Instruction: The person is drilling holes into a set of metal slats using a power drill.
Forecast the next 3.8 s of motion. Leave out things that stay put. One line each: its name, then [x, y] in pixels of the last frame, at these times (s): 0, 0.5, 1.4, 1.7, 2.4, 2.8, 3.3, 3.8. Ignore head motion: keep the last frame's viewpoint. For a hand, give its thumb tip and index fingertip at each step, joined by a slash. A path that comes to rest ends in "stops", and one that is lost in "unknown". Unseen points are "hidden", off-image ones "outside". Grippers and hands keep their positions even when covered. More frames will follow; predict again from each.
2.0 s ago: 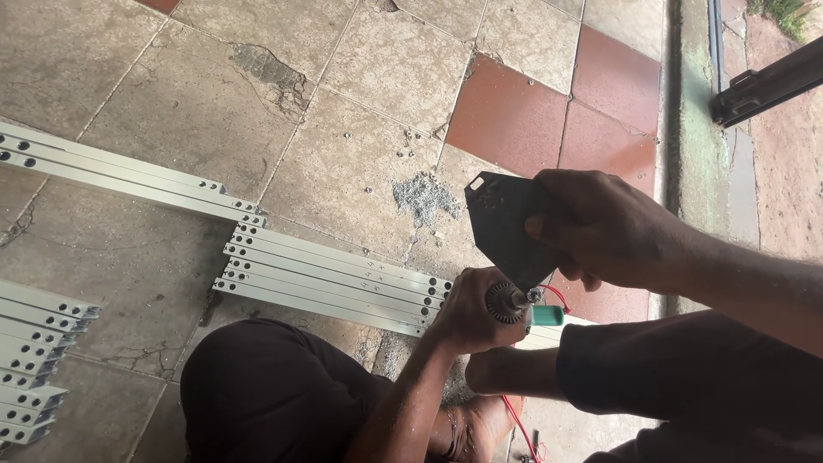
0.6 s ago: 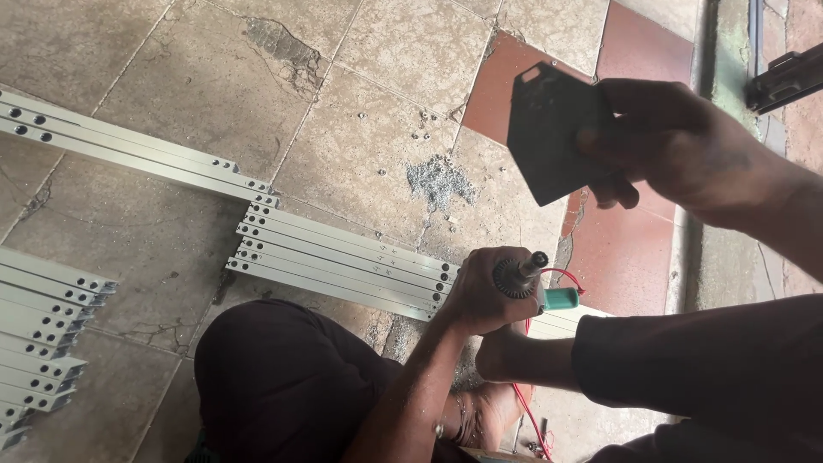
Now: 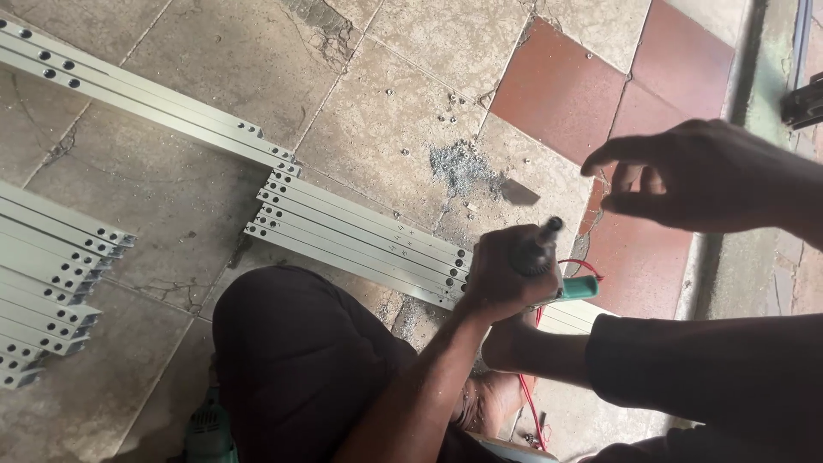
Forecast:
green power drill with hole cutter: [538, 264] [544, 271] [506, 275] [502, 276] [491, 283] [503, 281] [490, 272] [490, 289]
left hand: [549, 275]/[544, 259] [468, 230]/[503, 233] [459, 256]/[490, 263] [456, 258]/[485, 259] [447, 262]/[472, 245] [450, 260]/[481, 252] [448, 257]/[480, 257] [445, 263]/[477, 247]
right hand: [613, 211]/[591, 168] [612, 308]/[534, 230] [555, 314]/[502, 244] [539, 313]/[490, 246] [486, 325]/[461, 261] [530, 316]/[489, 252] [493, 309]/[465, 253] [509, 319]/[461, 266]

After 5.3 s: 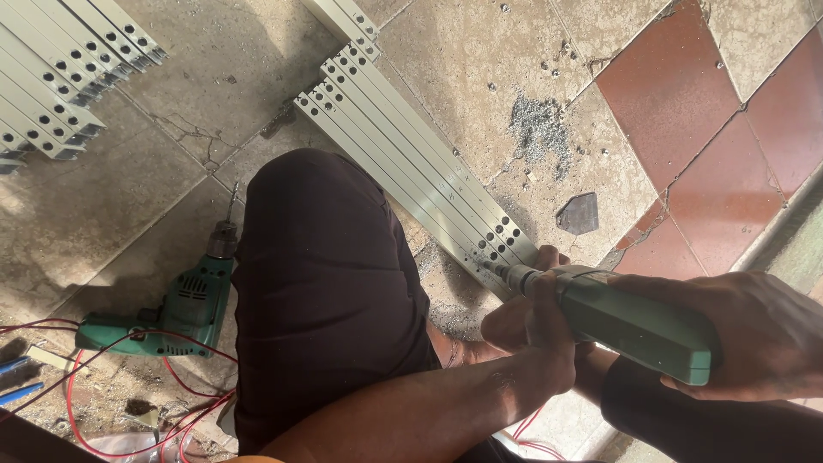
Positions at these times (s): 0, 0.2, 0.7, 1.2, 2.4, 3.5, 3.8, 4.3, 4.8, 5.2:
green power drill with hole cutter: [611, 318] [613, 311] [611, 299] [599, 291] [573, 317] [602, 308] [605, 292] [593, 297] [586, 313] [577, 312]
left hand: [541, 274]/[570, 276] [547, 270]/[583, 287] [540, 258]/[562, 271] [535, 258]/[559, 268] [514, 269]/[543, 254] [534, 265]/[562, 269] [536, 262]/[564, 275] [526, 262]/[556, 272] [524, 268]/[565, 271] [520, 269]/[557, 272]
right hand: [666, 384]/[611, 277] [671, 374]/[613, 272] [665, 359]/[609, 260] [653, 352]/[599, 255] [577, 379]/[557, 303] [659, 368]/[608, 269] [661, 341]/[604, 254] [644, 354]/[580, 264] [560, 371]/[558, 298] [556, 365]/[547, 292]

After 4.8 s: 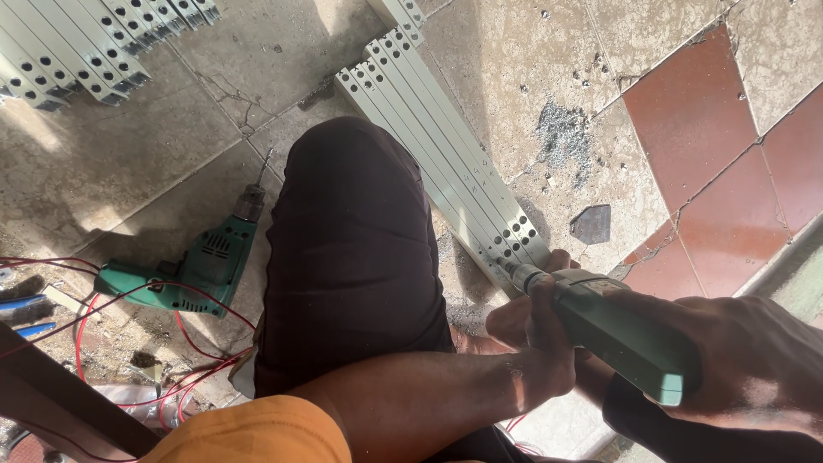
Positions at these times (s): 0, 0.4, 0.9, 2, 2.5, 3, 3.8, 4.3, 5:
green power drill with hole cutter: [607, 327] [598, 325] [638, 315] [648, 305] [660, 313] [657, 319] [658, 315] [648, 324] [638, 307]
flat dark metal plate: [590, 225] [590, 225] [590, 225] [590, 225] [590, 225] [590, 225] [590, 225] [590, 225] [632, 248]
left hand: [543, 276]/[582, 284] [539, 277]/[573, 284] [565, 264]/[585, 275] [662, 331]/[663, 315] [687, 337]/[680, 323] [675, 344]/[669, 328] [676, 345]/[671, 324] [657, 354]/[660, 327] [638, 334]/[655, 310]
right hand: [587, 380]/[587, 308] [583, 374]/[575, 301] [700, 397]/[650, 287] [780, 299]/[778, 240] [812, 327]/[810, 301] outside/[801, 330] [810, 334]/[787, 316] [642, 246]/[630, 223] [650, 255]/[649, 242]

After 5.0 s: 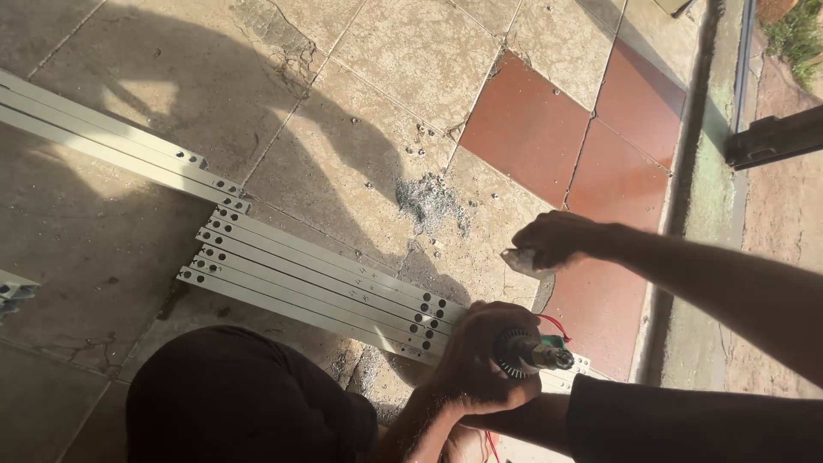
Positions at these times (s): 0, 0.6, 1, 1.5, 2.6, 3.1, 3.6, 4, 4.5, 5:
green power drill with hole cutter: [517, 352] [521, 373] [522, 373] [526, 374] [531, 371] [537, 378] [539, 372] [542, 372] [493, 325] [507, 366]
flat dark metal plate: [527, 262] [715, 426] [663, 390] [644, 372] hidden [614, 238] [559, 280] [420, 273] stops
left hand: [529, 379]/[531, 349] [532, 388]/[533, 368] [534, 393]/[537, 369] [536, 394]/[535, 378] [546, 398]/[543, 372] [550, 403]/[552, 378] [556, 402]/[555, 375] [557, 400]/[550, 378] [440, 274]/[439, 274] [447, 335]/[472, 329]
right hand: [540, 265]/[534, 253] [703, 405]/[695, 341] [670, 392]/[633, 357] [651, 390]/[640, 336] [600, 417]/[571, 398] [616, 313]/[590, 240] [574, 292]/[545, 292] [575, 298]/[534, 284] [602, 375]/[520, 299] [576, 412]/[509, 332]

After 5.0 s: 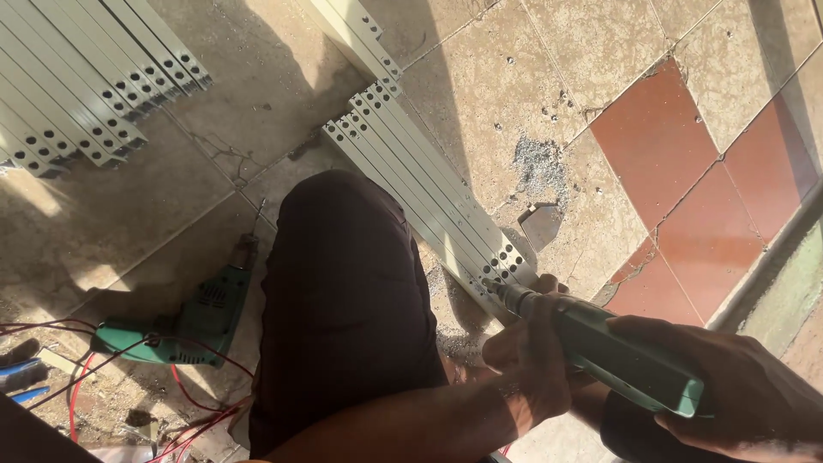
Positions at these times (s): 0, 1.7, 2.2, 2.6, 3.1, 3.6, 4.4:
green power drill with hole cutter: [598, 347] [575, 345] [578, 328] [589, 331] [582, 349] [564, 338] [594, 307]
left hand: [547, 294]/[565, 301] [521, 299]/[547, 301] [517, 289]/[548, 298] [525, 291]/[552, 299] [525, 304]/[558, 304] [507, 305]/[538, 304] [530, 277]/[564, 286]
right hand: [663, 416]/[618, 317] [573, 407]/[566, 331] [626, 380]/[576, 299] [641, 388]/[598, 292] [586, 414]/[575, 314] [558, 397]/[521, 314] [659, 356]/[595, 273]

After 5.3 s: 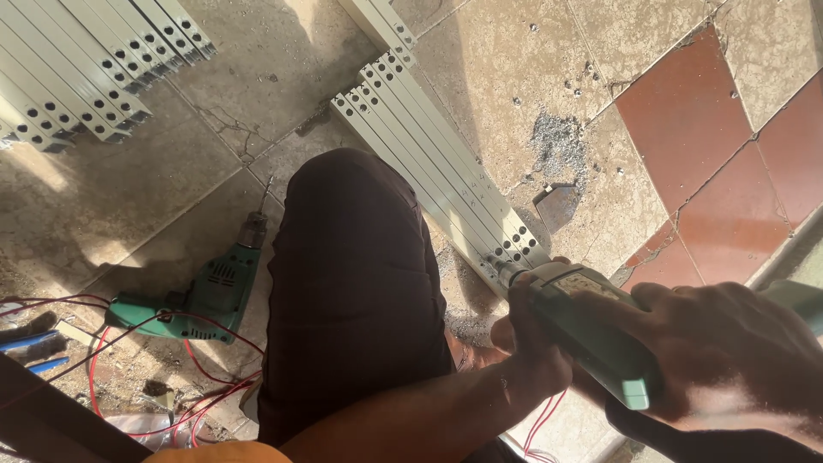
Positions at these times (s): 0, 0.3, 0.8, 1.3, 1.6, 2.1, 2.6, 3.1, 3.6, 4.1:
green power drill with hole cutter: [581, 324] [589, 303] [611, 292] [608, 312] [585, 319] [580, 290] [601, 304] [583, 310] [600, 300] [607, 303]
left hand: [522, 276]/[559, 265] [523, 265]/[557, 274] [541, 260]/[576, 270] [540, 269]/[565, 280] [526, 270]/[554, 278] [515, 259]/[554, 267] [526, 270]/[571, 281] [522, 267]/[548, 278] [529, 259]/[548, 281] [529, 265]/[555, 279]
right hand: [593, 388]/[565, 298] [610, 363]/[578, 299] [660, 347]/[603, 256] [639, 382]/[605, 279] [594, 384]/[575, 286] [614, 347]/[560, 269] [645, 358]/[595, 273] [572, 373]/[554, 284] [637, 359]/[587, 279] [656, 359]/[610, 267]

